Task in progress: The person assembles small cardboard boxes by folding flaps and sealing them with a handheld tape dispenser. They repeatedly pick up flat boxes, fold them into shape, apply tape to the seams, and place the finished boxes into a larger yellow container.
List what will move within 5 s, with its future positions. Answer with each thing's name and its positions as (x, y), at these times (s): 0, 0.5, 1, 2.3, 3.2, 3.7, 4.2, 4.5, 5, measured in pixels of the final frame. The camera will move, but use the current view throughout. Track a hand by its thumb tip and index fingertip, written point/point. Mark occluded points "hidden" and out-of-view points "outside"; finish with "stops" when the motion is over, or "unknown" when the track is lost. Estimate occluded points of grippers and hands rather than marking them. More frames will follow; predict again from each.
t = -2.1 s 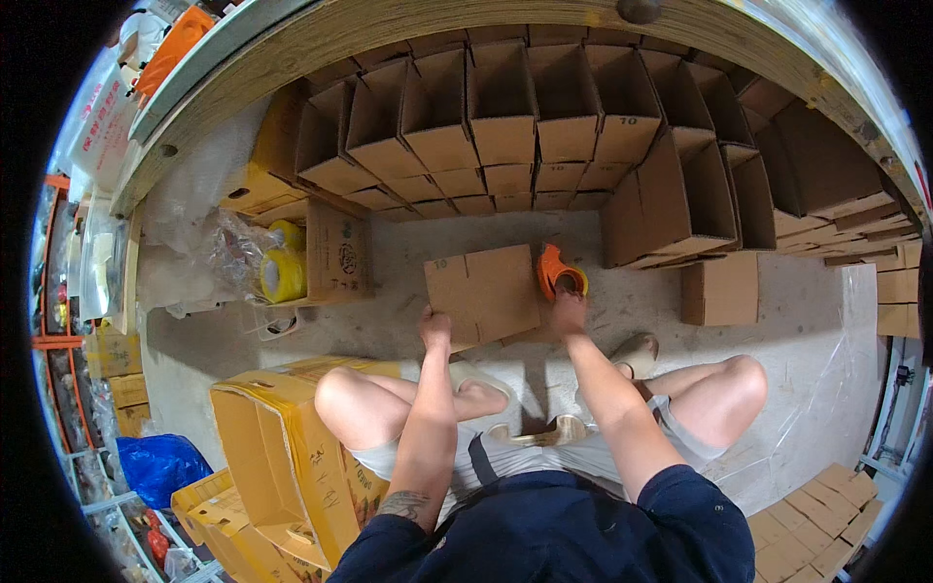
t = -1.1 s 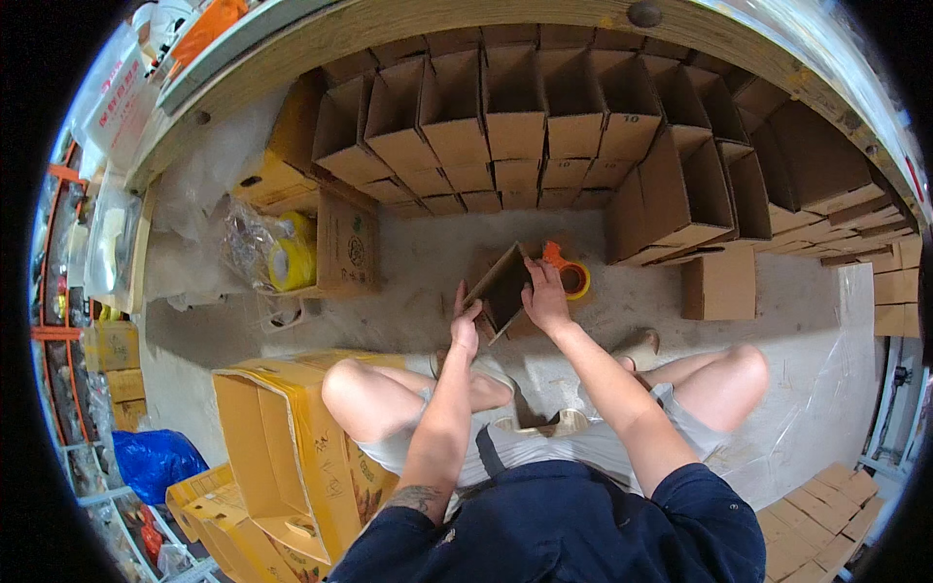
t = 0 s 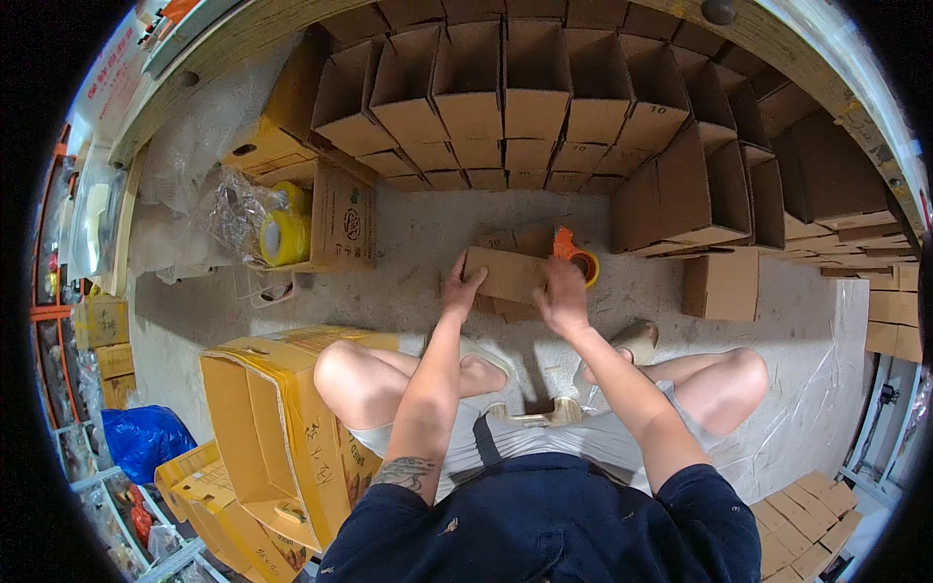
orange tape dispenser: (574, 258) (576, 242) (512, 275) (496, 279) (566, 296) (570, 256) stops
small cardboard box: (506, 275) (513, 279) (503, 285) (495, 276) (510, 280) (510, 288) (485, 290) (473, 298) (790, 210)
left hand: (487, 269)/(469, 250) (487, 269)/(468, 249) (463, 261)/(459, 259) (473, 262)/(464, 259) (481, 262)/(473, 260) (482, 275)/(472, 275) (441, 280)/(439, 289) (422, 289)/(432, 281) (468, 302)/(470, 303)
right hand: (543, 291)/(551, 266) (573, 262)/(582, 251) (534, 305)/(544, 272) (507, 305)/(497, 267) (568, 313)/(562, 285) (566, 279)/(564, 253) (533, 253)/(540, 254) (507, 292)/(509, 279) (833, 268)/(846, 243)

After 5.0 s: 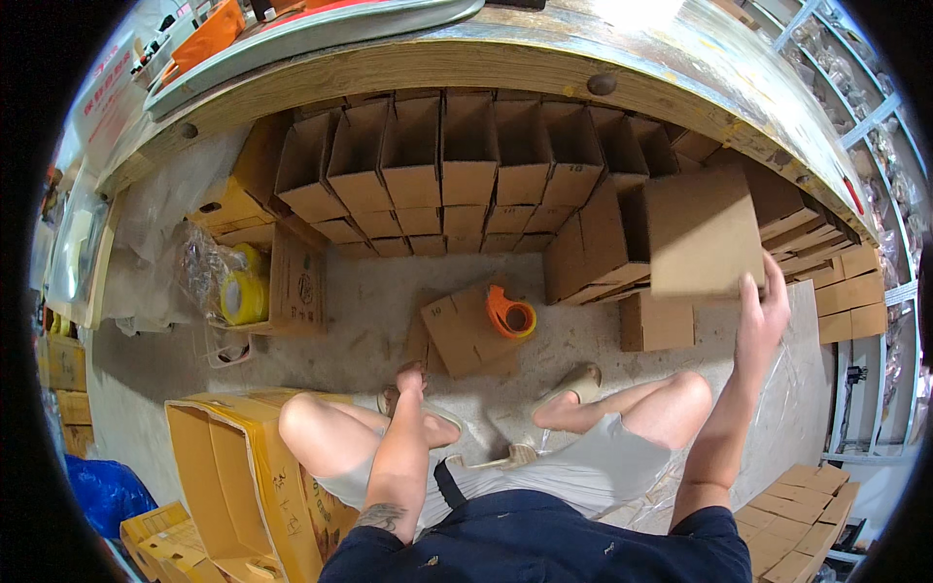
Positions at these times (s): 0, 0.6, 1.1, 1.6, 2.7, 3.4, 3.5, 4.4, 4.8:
orange tape dispenser: (510, 313) (510, 313) (514, 313) (502, 311) (501, 309) (501, 309) (501, 309) (511, 300) (467, 335)
small cardboard box: (703, 233) (666, 145) stops
small cardboard box: (466, 329) (466, 329) (443, 316) (409, 302) (435, 332) (436, 338) (439, 340) (457, 337) (450, 347)
left hand: (416, 362)/(419, 363) (456, 369)/(448, 366) (461, 368)/(458, 368) (393, 346)/(389, 345) (428, 337)/(414, 321) (440, 344)/(413, 321) (440, 344)/(414, 321) (430, 332)/(418, 316) (419, 325)/(413, 321)
right hand: (745, 271)/(756, 247) (675, 137)/(694, 123) (509, 339)/(516, 316) (498, 331)/(503, 323) (469, 345)/(472, 314) (471, 344)/(465, 317) (473, 349)/(467, 321) (514, 319)/(519, 309) (483, 361)/(493, 332)

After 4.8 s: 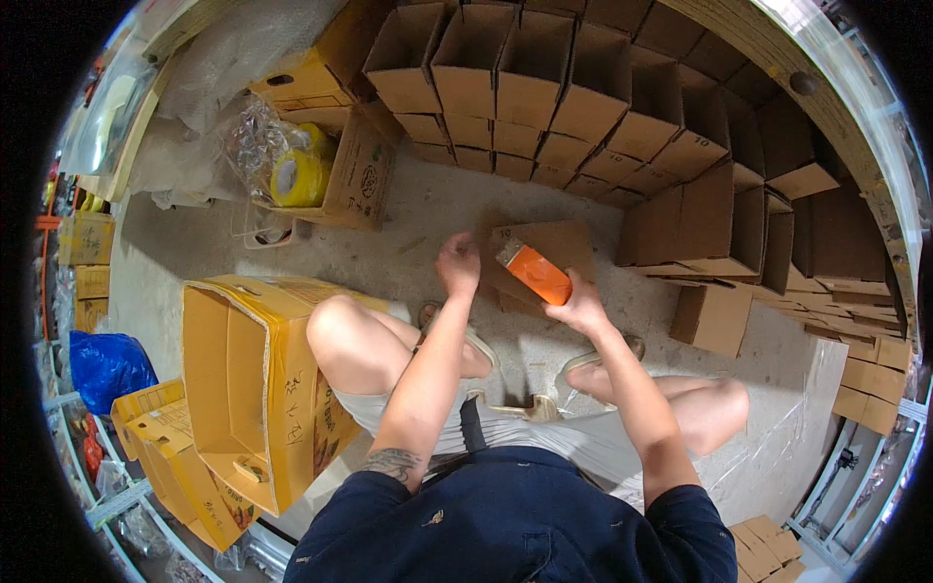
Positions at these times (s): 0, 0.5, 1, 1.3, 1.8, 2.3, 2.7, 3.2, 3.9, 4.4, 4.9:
orange tape dispenser: (535, 273) (530, 279) (518, 270) (584, 318) (580, 280) (582, 266) (582, 266) (582, 266) (582, 266) (580, 266) (574, 268)
small cardboard box: (513, 280) (503, 275) (507, 265) (525, 276) (519, 275) (508, 282) (475, 278) (758, 141) (768, 135) stops
small cardboard box: (557, 245) (557, 245) (557, 245) (557, 245) (557, 245) (557, 245) (557, 245) (557, 245) (526, 259) (519, 241) (500, 258)
left hand: (484, 247)/(478, 240) (472, 246)/(471, 253) (476, 249)/(466, 249) (493, 252)/(486, 247) (491, 253)/(481, 252) (478, 261)/(476, 266) (422, 278)/(438, 270) (484, 292)/(485, 291) (519, 300)/(508, 294) (500, 280)/(497, 280) (479, 260)/(458, 247)
right hand: (544, 304)/(561, 276) (543, 309)/(555, 274) (518, 302)/(526, 257) (582, 340)/(582, 303) (575, 301)/(579, 267) (567, 264)/(558, 262) (512, 266)/(516, 255) (793, 199)/(796, 176) (585, 294)/(595, 271) (570, 284)/(583, 270) (577, 258)/(574, 260)

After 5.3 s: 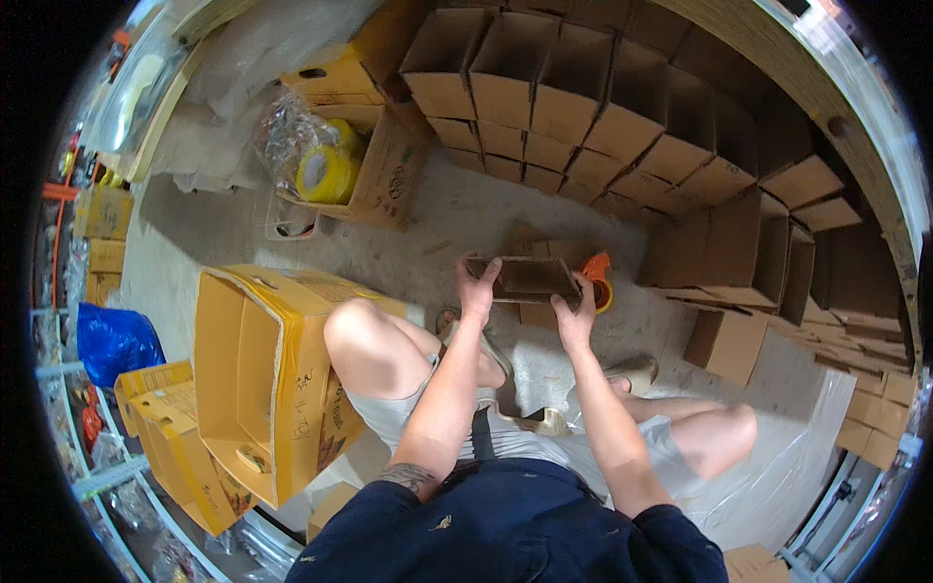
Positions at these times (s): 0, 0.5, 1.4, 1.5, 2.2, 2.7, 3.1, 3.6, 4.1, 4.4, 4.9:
orange tape dispenser: (596, 284) (596, 284) (596, 284) (596, 284) (604, 284) (556, 283) (560, 287) (545, 283) (615, 332) (601, 316) (603, 295)
small cardboard box: (522, 280) (534, 280) (558, 289) (557, 285) (549, 284) (531, 288) (539, 295) (528, 283) (551, 292) (540, 287) (538, 290)
left hand: (492, 262)/(476, 249) (511, 271)/(493, 247) (512, 273)/(502, 247) (509, 267)/(499, 244) (514, 264)/(508, 243) (512, 264)/(504, 251) (534, 267)/(534, 272) (498, 258)/(492, 261) (519, 265)/(514, 262) (520, 263)/(506, 260) (515, 264)/(500, 264)
right hand: (557, 293)/(572, 277) (532, 314)/(563, 273) (546, 324)/(562, 290) (552, 307)/(572, 283) (596, 287)/(601, 289) (566, 316)/(586, 282) (567, 320)/(584, 288) (553, 316)/(556, 270) (612, 355)/(608, 323) (599, 334)/(598, 300) (592, 286)/(592, 278)

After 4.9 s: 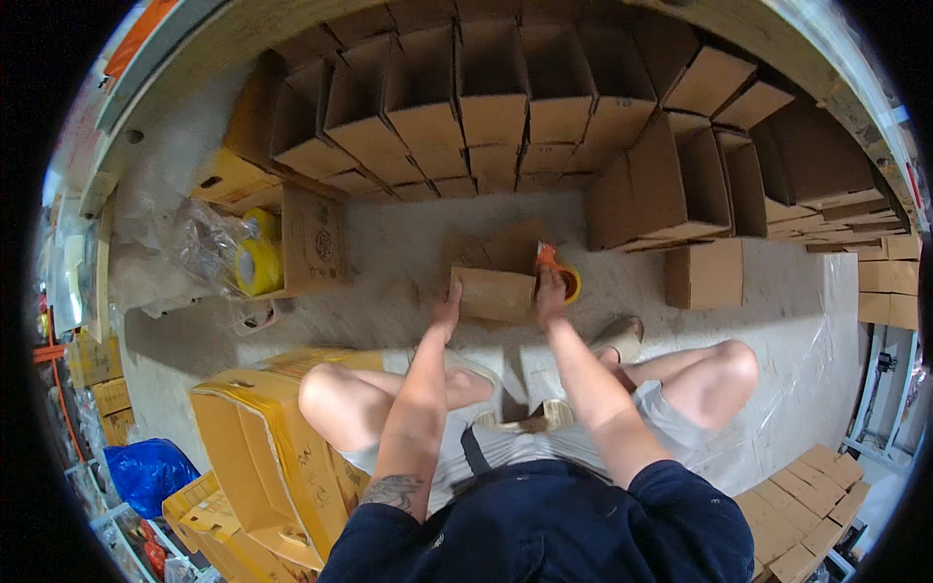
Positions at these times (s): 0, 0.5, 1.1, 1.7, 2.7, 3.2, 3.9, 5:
small cardboard box: (493, 294) (452, 295) (623, 72) (640, 56) stops
small cardboard box: (507, 248) (507, 248) (507, 248) (495, 278) (472, 295) (469, 289) (464, 286) (483, 296)
left hand: (457, 280)/(449, 283) (408, 299)/(420, 292) (484, 312)/(478, 311) (495, 308)/(490, 312) (432, 288)/(410, 274) (441, 288)/(439, 271) (461, 285)/(436, 265) (461, 285)/(442, 269)
right hand: (544, 270)/(543, 261) (476, 294)/(484, 275) (650, 57)/(641, 22) (550, 294)/(561, 274) (515, 269)/(521, 267) (494, 284)/(509, 252) (470, 298)/(476, 286) (538, 284)/(545, 276)

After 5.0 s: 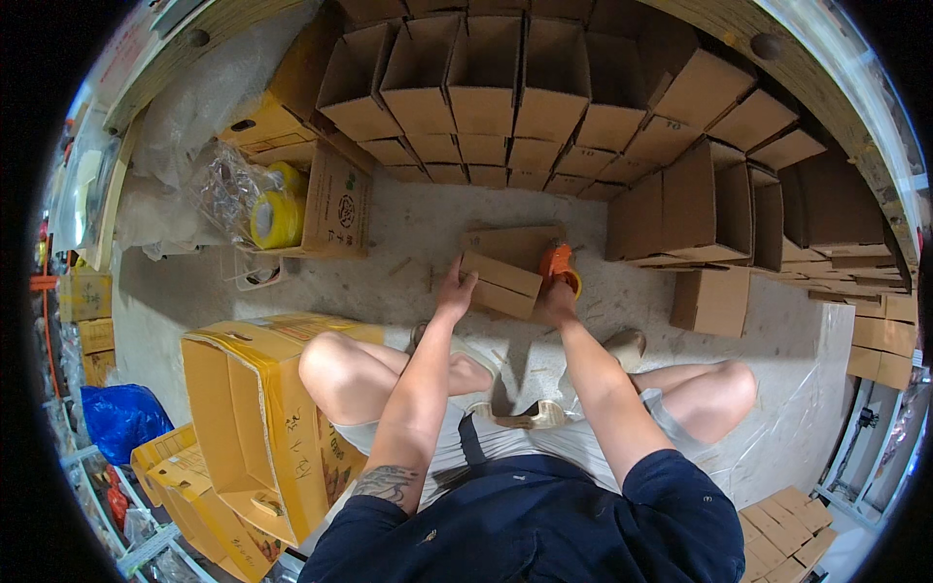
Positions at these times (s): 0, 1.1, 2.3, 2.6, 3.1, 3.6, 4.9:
orange tape dispenser: (560, 270) (505, 292) (493, 292) (562, 321) (565, 298) (560, 272) (560, 272)
small cardboard box: (500, 286) (489, 298) (484, 286) (505, 292) (503, 290) (493, 290) (638, 62)
left hand: (478, 272)/(461, 254) (479, 268)/(482, 277) (458, 266)/(447, 260) (471, 268)/(465, 272) (471, 267)/(455, 271) (456, 270)/(451, 281) (486, 298)/(476, 295)
right hand: (551, 284)/(558, 277) (518, 319)/(531, 288) (497, 318)/(497, 281) (564, 341)/(558, 310) (559, 310)/(555, 280) (543, 271)/(538, 269) (646, 151)/(643, 130)

